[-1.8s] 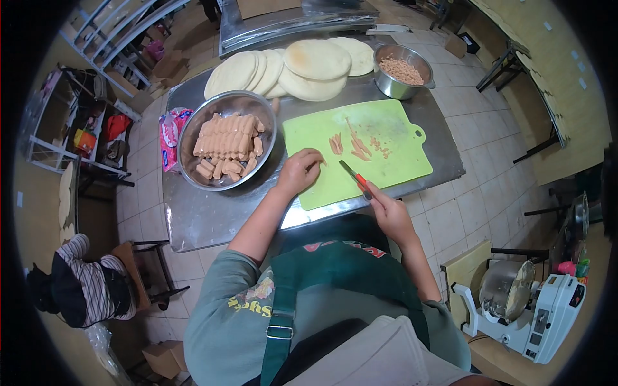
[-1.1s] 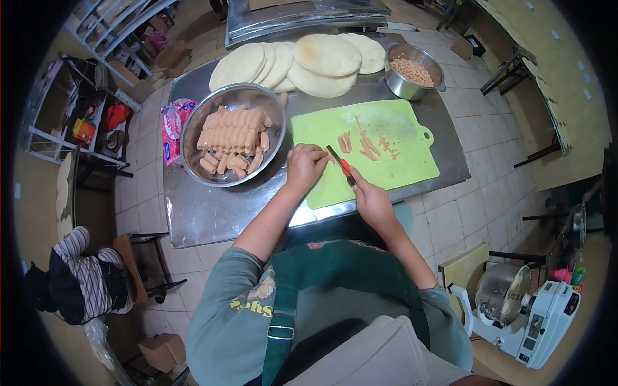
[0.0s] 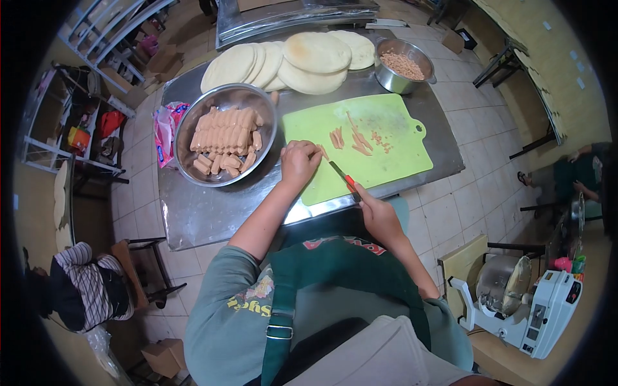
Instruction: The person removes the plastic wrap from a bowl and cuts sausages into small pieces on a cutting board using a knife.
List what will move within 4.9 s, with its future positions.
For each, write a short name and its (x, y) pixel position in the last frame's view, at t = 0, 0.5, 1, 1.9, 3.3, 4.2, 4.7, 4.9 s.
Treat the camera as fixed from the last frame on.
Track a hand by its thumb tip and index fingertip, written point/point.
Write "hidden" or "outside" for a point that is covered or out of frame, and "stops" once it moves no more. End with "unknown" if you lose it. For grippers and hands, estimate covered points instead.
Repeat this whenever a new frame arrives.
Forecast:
red-handled knife: (349, 180) (393, 175) (401, 173) (380, 173) (398, 172) (401, 171) stops
bunch of sausage strips: (337, 139) (353, 140) (349, 148) (338, 140) (347, 137) (346, 135) (348, 136) (354, 137)
left hand: (319, 154)/(318, 153) (347, 145)/(351, 140) (350, 160)/(351, 153) (332, 153)/(327, 140) (349, 164)/(346, 160) (341, 129)/(336, 125) (350, 124)/(351, 118) (357, 140)/(362, 131)
right hand: (363, 204)/(358, 183) (402, 200)/(401, 181) (408, 197)/(408, 177) (390, 196)/(390, 175) (407, 197)/(406, 179) (409, 195)/(409, 177) stops

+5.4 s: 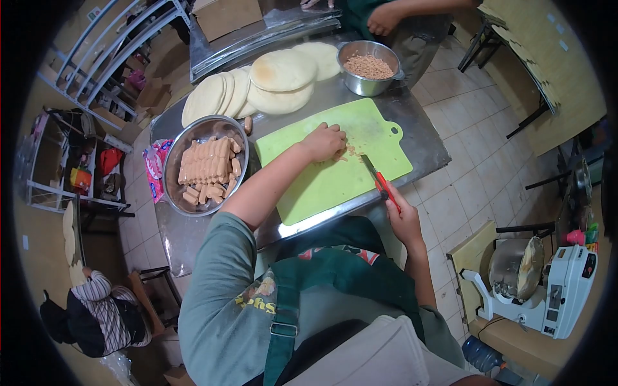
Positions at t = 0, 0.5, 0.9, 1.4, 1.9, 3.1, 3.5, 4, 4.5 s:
red-handled knife: (380, 179) (378, 180) (377, 180) (377, 182) (377, 183) (374, 182) (376, 183) (382, 178) (410, 177)
bunch of sausage strips: (334, 154) (334, 155) (334, 156) (326, 154) (317, 152) stops
left hand: (335, 157)/(336, 154) (340, 156)/(340, 156) (340, 158)/(338, 157) (345, 159)/(343, 156) (318, 152)/(319, 154) (317, 137)/(320, 135) (319, 160)/(332, 150) (316, 156)/(330, 150) (315, 158)/(326, 149)
right hand: (389, 202)/(388, 183) (388, 202)/(388, 182) (387, 204)/(387, 184) (388, 206)/(388, 185) (387, 207)/(386, 186) (385, 206)/(383, 186) (384, 203)/(385, 182) (387, 200)/(388, 179) (407, 195)/(415, 174)

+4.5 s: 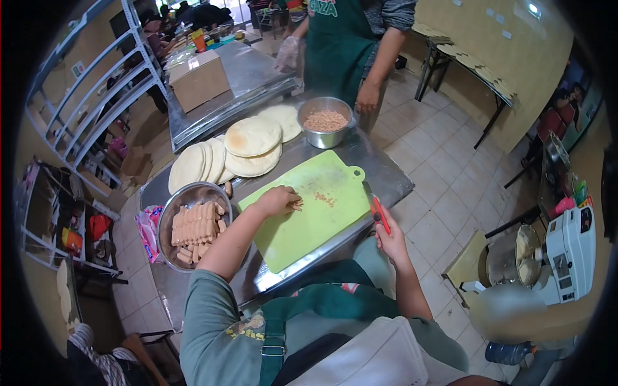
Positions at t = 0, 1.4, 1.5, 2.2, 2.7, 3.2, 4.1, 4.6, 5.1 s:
red-handled knife: (378, 209) (325, 218) (325, 217) (382, 189) (314, 213) (312, 218) (372, 181) (309, 197) (309, 199)
right hand: (377, 226)/(382, 206) (334, 238)/(330, 217) (335, 237)/(329, 216) (376, 203)/(387, 185) (328, 233)/(319, 213) (325, 239)/(314, 217) (369, 204)/(381, 182) (314, 221)/(316, 200) (316, 222)/(317, 201)

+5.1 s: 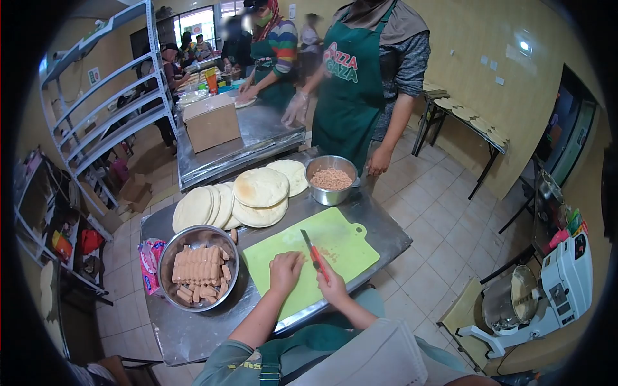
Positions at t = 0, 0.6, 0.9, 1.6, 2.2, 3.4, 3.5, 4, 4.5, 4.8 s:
red-handled knife: (314, 253) (313, 252) (312, 253) (322, 257) (314, 264) (310, 265) (309, 267) (318, 280) (313, 274) (310, 268)
right hand: (319, 274)/(321, 254) (318, 276)/(319, 257) (318, 276)/(319, 257) (330, 275)/(327, 257) (327, 284)/(320, 267) (324, 286)/(317, 269) (322, 286)/(315, 269) (336, 304)/(325, 284) (329, 297)/(319, 279) (327, 289)/(318, 271)

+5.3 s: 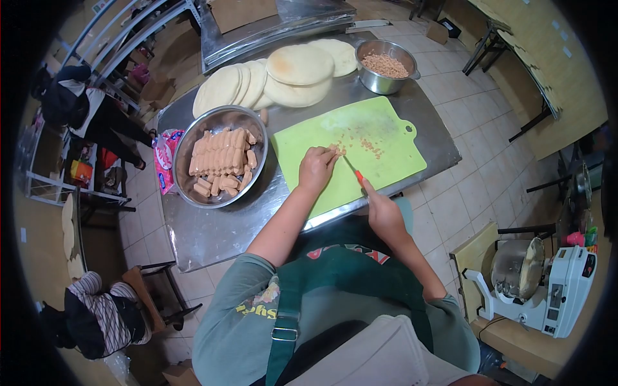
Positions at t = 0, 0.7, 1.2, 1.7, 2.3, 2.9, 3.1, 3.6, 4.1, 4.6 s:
red-handled knife: (357, 175) (350, 166) (355, 180) (348, 172) (346, 173) (347, 178) (352, 179) (349, 183) (343, 172) (348, 171)
left hand: (336, 158)/(335, 152) (333, 159)/(332, 155) (333, 160)/(332, 156) (331, 160)/(331, 156) (330, 160)/(329, 157) stops
right hand: (371, 202)/(366, 179) (365, 193)/(359, 171) (370, 207)/(363, 184) (364, 201)/(354, 178) (361, 202)/(352, 178) (361, 205)/(354, 183) (365, 207)/(361, 183) (362, 212)/(356, 189) (353, 200)/(350, 177) (361, 200)/(355, 176)

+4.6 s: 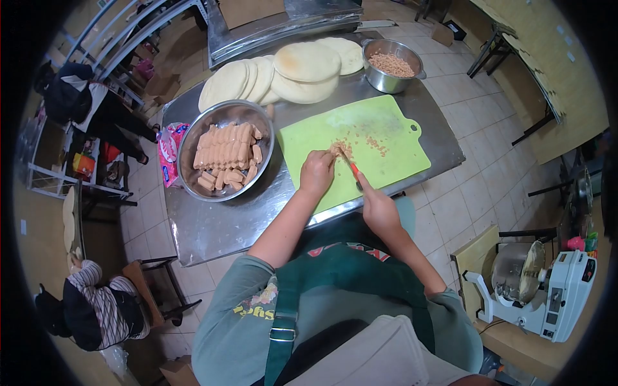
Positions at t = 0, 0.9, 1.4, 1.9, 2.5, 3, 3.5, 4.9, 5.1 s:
red-handled knife: (353, 168) (342, 162) (352, 172) (351, 180) (338, 165) (345, 171) (348, 183) (335, 172) (335, 173)
left hand: (334, 159)/(334, 157) (334, 160)/(330, 159) (331, 162)/(330, 159) (330, 162)/(329, 159) (329, 163)/(327, 161) (328, 163)/(326, 162) (326, 162)/(325, 160) (324, 165)/(322, 166) (326, 165)/(322, 166)
right hand: (366, 197)/(361, 173) (357, 190)/(349, 167) (367, 201)/(360, 175) (365, 210)/(358, 186) (352, 192)/(344, 169) (362, 199)/(354, 176) (363, 212)/(354, 188) (353, 198)/(340, 174) (355, 200)/(339, 175)

